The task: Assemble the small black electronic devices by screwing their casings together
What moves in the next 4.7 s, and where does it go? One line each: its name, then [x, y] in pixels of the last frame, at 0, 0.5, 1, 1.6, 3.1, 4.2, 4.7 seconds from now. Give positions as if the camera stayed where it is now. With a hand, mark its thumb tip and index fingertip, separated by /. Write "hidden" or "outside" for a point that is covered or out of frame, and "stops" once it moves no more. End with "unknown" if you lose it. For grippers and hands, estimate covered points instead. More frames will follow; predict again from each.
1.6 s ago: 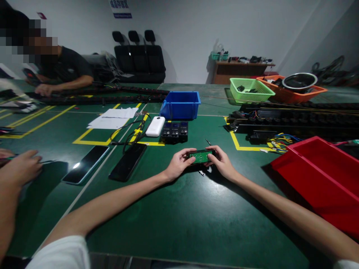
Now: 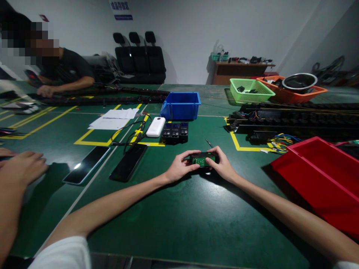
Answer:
black device casing with green circuit board: [203, 160] [203, 160] [202, 159] [196, 155] [194, 152] [197, 155] [197, 155]
left hand: [200, 167]/[200, 152] [200, 167]/[201, 153] [198, 162]/[199, 151] [190, 153]/[191, 148] [189, 151]/[190, 146] [195, 157]/[195, 150] [194, 157]/[195, 150]
right hand: [207, 159]/[208, 154] [206, 159]/[206, 153] [205, 162]/[205, 152] [206, 161]/[207, 149] [203, 177]/[196, 174] [209, 164]/[209, 152] [210, 161]/[211, 152]

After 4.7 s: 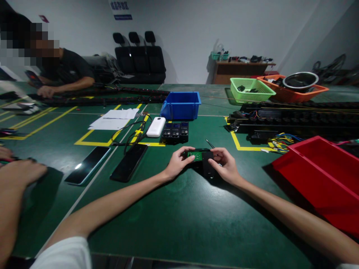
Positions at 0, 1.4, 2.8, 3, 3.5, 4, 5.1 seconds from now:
black casing cover: [208, 159] [203, 154] [201, 155] stops
left hand: [195, 157]/[195, 150] [189, 150]/[194, 149] [194, 155]/[195, 150] [193, 154]/[194, 149] [192, 154]/[195, 150] [194, 157]/[196, 151] [196, 158]/[197, 151]
right hand: [210, 161]/[212, 152] [213, 154]/[215, 150] [210, 156]/[211, 149] [209, 158]/[209, 149] [208, 160]/[205, 152] [207, 162]/[204, 154] [207, 163]/[205, 159]

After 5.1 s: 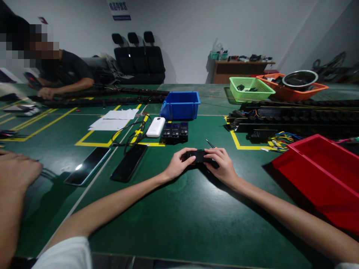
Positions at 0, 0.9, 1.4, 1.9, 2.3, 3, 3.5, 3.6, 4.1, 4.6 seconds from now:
black device casing with green circuit board: [198, 157] [197, 156] [197, 156] [197, 157] [197, 157] [198, 161] [194, 169] [194, 167] [192, 165] [189, 164]
black casing cover: [200, 156] [198, 156] [198, 156] [198, 156] [198, 156] [199, 160] [195, 169] [195, 165] [192, 162] [189, 160]
left hand: [196, 158]/[197, 151] [198, 163]/[197, 150] [198, 163]/[197, 151] [198, 164]/[197, 151] [198, 164]/[197, 151] [196, 165]/[199, 154] [196, 164]/[204, 157] [195, 166]/[203, 155] [198, 168]/[197, 150] [198, 164]/[194, 148]
right hand: [207, 162]/[204, 158] [207, 162]/[203, 156] [207, 162]/[202, 156] [207, 163]/[201, 158] [206, 163]/[200, 159] [207, 165]/[202, 158] [206, 171]/[201, 168] [206, 170]/[200, 168] [206, 169]/[200, 164] [204, 172]/[196, 164]

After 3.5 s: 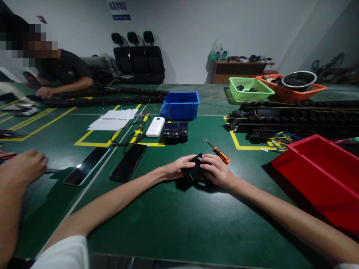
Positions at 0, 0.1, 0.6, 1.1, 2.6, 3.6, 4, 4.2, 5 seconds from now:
black device casing with green circuit board: [194, 169] [194, 167] [192, 165] [189, 164] [186, 165] stops
black casing cover: [195, 169] [195, 165] [192, 162] [189, 160] [187, 159] stops
left hand: [195, 164]/[204, 157] [195, 166]/[203, 155] [198, 168]/[197, 150] [198, 164]/[194, 149] [196, 160]/[191, 150] [195, 159]/[190, 149] [196, 161]/[192, 151] stops
right hand: [206, 171]/[200, 168] [206, 170]/[200, 168] [206, 169]/[200, 164] [204, 172]/[196, 164] [205, 175]/[196, 172] [204, 179]/[193, 172] [204, 172]/[195, 161] [204, 173]/[194, 162] [204, 175]/[193, 162]

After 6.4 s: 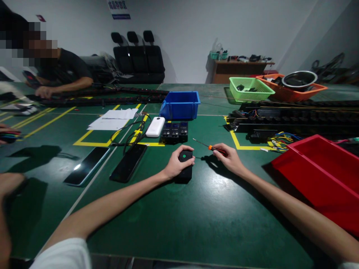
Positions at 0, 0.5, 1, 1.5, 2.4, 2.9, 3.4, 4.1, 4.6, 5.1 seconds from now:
right hand: [215, 152]/[212, 149] [215, 153]/[216, 149] [218, 150]/[219, 152] [219, 150]/[220, 153] [220, 150]/[220, 153] [219, 149]/[221, 150] stops

